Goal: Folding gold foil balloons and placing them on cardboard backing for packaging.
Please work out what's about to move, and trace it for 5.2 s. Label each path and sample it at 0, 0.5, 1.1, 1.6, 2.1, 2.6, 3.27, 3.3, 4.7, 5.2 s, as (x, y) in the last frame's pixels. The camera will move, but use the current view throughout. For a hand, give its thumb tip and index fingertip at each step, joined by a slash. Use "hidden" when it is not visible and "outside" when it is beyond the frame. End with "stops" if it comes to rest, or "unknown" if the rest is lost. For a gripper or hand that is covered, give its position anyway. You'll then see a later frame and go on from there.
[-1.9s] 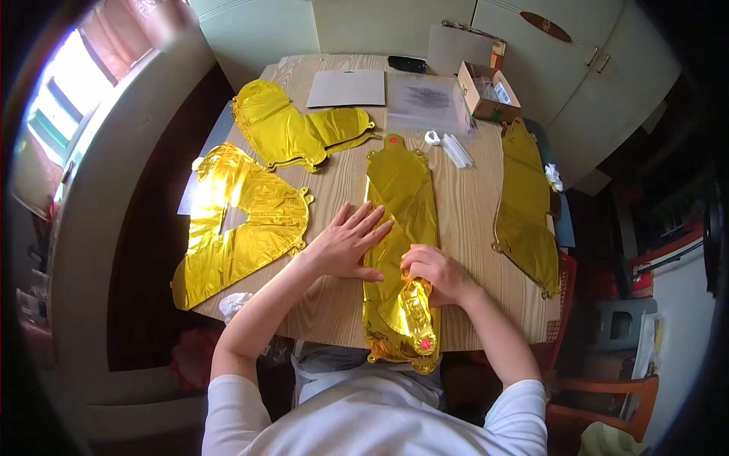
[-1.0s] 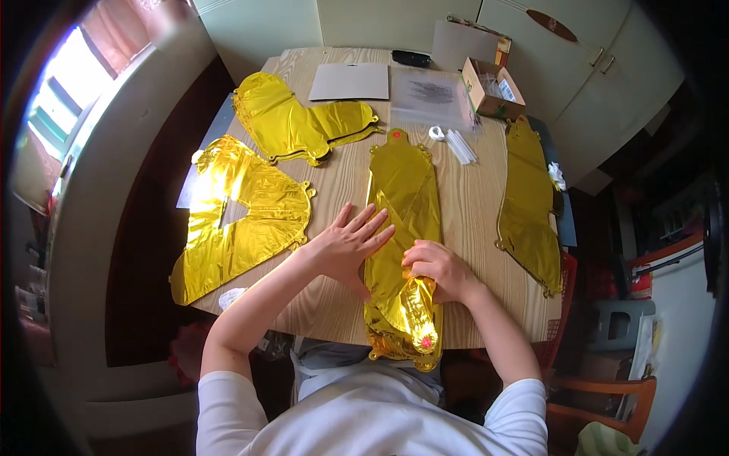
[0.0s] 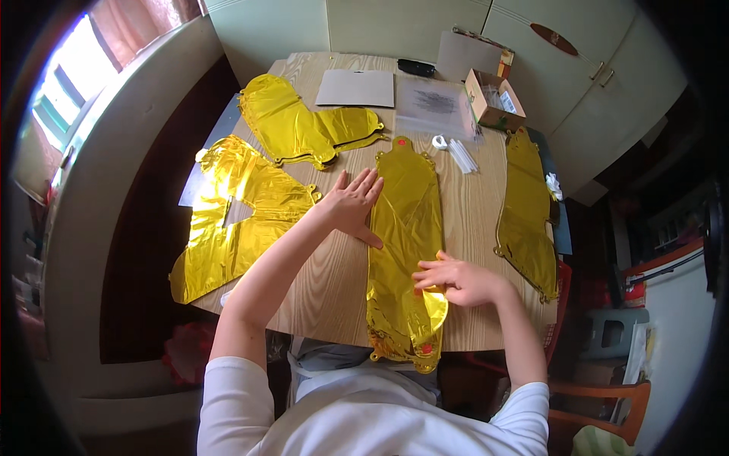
right hand: (445, 292)/(419, 286) (380, 299)/(368, 276) (366, 333)/(359, 303) (446, 286)/(439, 270) (443, 280)/(436, 267) (443, 280)/(436, 267) (426, 320)/(421, 309) (426, 320)/(421, 308) unknown

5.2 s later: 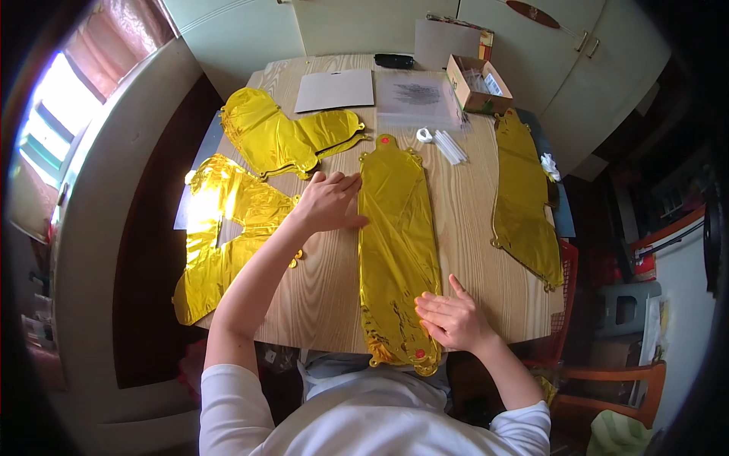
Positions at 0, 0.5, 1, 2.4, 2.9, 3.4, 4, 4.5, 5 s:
long gold foil balloon: (400, 252) (398, 253) (399, 254) (401, 278) stops
grey cardboard backing card: (335, 90) (335, 90) (335, 90) (336, 89) (389, 97) (399, 214) (395, 226) stops
left hand: (363, 219)/(356, 180) (359, 247)/(357, 177) (360, 246)/(357, 178) (357, 109)/(357, 101) (382, 128)/(384, 119) (401, 250)/(409, 231) (378, 257)/(388, 234) (380, 262)/(389, 246) (375, 263)/(392, 254)
right hand: (425, 321)/(420, 312) (414, 302)/(408, 288) (379, 306)/(364, 292) (433, 233)/(427, 224) (454, 218)/(448, 203) (443, 218)/(451, 194) (420, 247)/(418, 226) (415, 256)/(412, 232) (415, 254)/(412, 230)

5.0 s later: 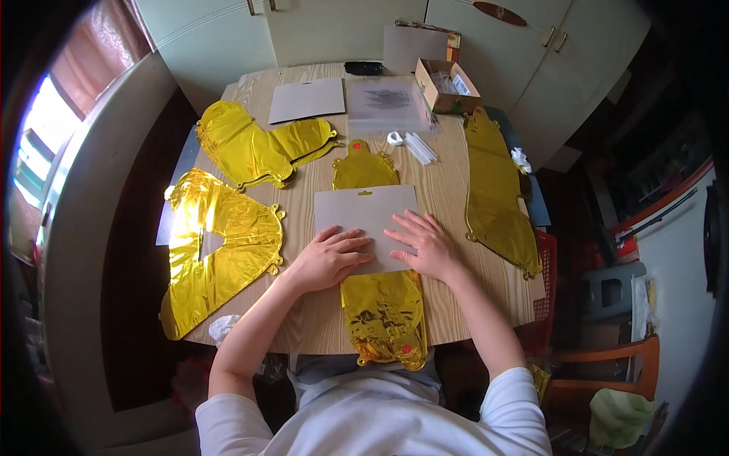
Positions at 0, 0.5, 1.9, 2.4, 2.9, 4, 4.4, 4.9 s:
long gold foil balloon: (379, 280) (381, 280) (378, 340) (378, 341) (379, 340) (378, 292) (376, 287) (373, 285)
grey cardboard backing card: (368, 230) (369, 230) (370, 289) stops
left hand: (354, 266)/(369, 256) (354, 267)/(370, 257) (351, 327)/(373, 315) (335, 355)/(359, 332) (342, 349)/(362, 329) (348, 325)/(342, 321) (346, 321)/(339, 321) (344, 318)/(340, 310)
right hand: (392, 254)/(387, 232) (420, 352)/(401, 332) (423, 338)/(410, 327) (423, 337)/(411, 327) (421, 339)/(414, 322) (411, 312)/(425, 305) (406, 309)/(420, 299) (403, 307)/(420, 300)

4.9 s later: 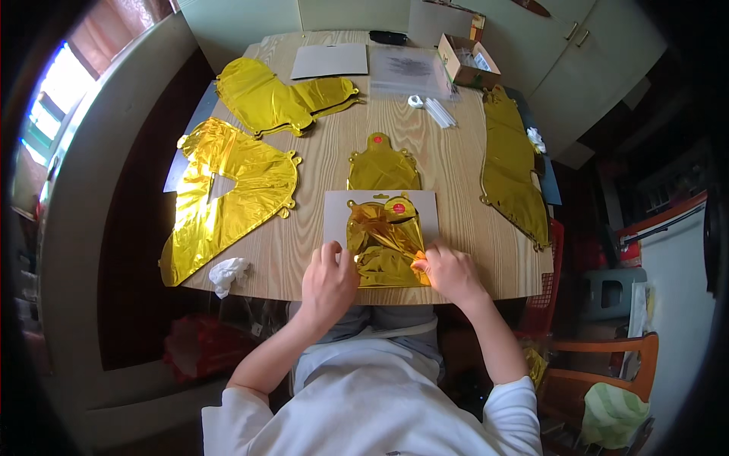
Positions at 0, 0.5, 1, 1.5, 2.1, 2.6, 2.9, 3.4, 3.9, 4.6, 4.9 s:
left hand: (351, 269)/(349, 259) (408, 332)/(408, 277) (401, 332)/(406, 275) (399, 333)/(402, 274) (399, 336)/(409, 276) (398, 333)/(399, 270) unknown
right hand: (413, 264)/(430, 259) (416, 265)/(431, 259) (415, 259)/(431, 255) (416, 259)/(429, 255) (410, 302)/(413, 286) (416, 297)/(419, 282) (419, 294)/(422, 281) (413, 229)/(424, 200) (420, 203)/(422, 185) (414, 238)/(417, 204) (413, 211)/(414, 180)

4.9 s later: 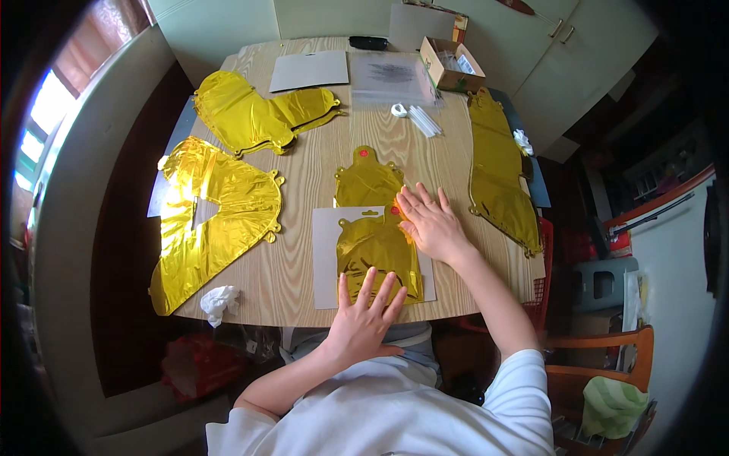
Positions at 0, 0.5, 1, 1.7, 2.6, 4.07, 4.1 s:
grey cardboard backing card: (372, 255) (372, 255) (373, 255) (456, 175) (444, 208) stops
right hand: (402, 225)/(401, 193) (415, 211)/(423, 204) (422, 209)/(426, 205) (521, 167)/(520, 172) (342, 212)/(350, 211) (336, 239)/(341, 200) (338, 252)/(339, 200)

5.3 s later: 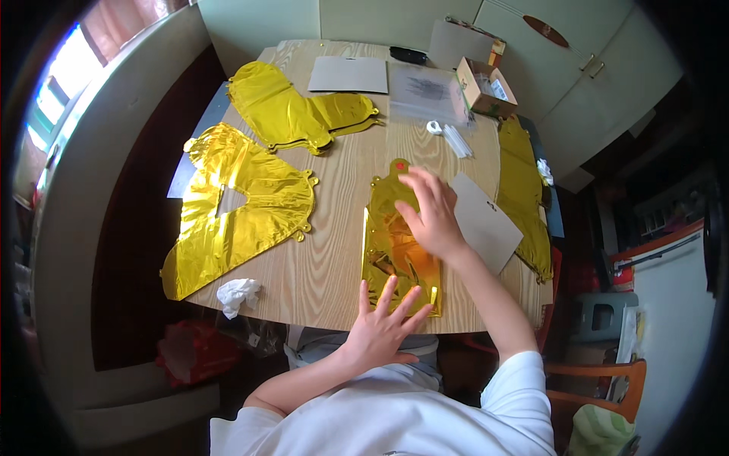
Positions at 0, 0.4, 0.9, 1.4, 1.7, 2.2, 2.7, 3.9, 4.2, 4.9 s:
grey cardboard backing card: (481, 223) (481, 223) (481, 223) (481, 223) (481, 223) (470, 227) (468, 228) (398, 315) (400, 302) (404, 283)
left hand: (414, 359)/(430, 305) (402, 364)/(398, 312) (391, 363)/(389, 314) (384, 372)/(383, 327) (383, 364)/(388, 326) (383, 363)/(387, 326) (393, 365)/(397, 324) (402, 349)/(403, 309) (406, 335)/(403, 297) (410, 328)/(414, 291)
right hand: (400, 205)/(404, 177) (418, 341)/(416, 321) (423, 334)/(422, 312) (419, 347)/(419, 324) (427, 312)/(430, 286) (447, 267)/(449, 230) (479, 220)/(492, 186) (420, 248)/(419, 236) (422, 247)/(419, 236) (424, 226)/(431, 197)

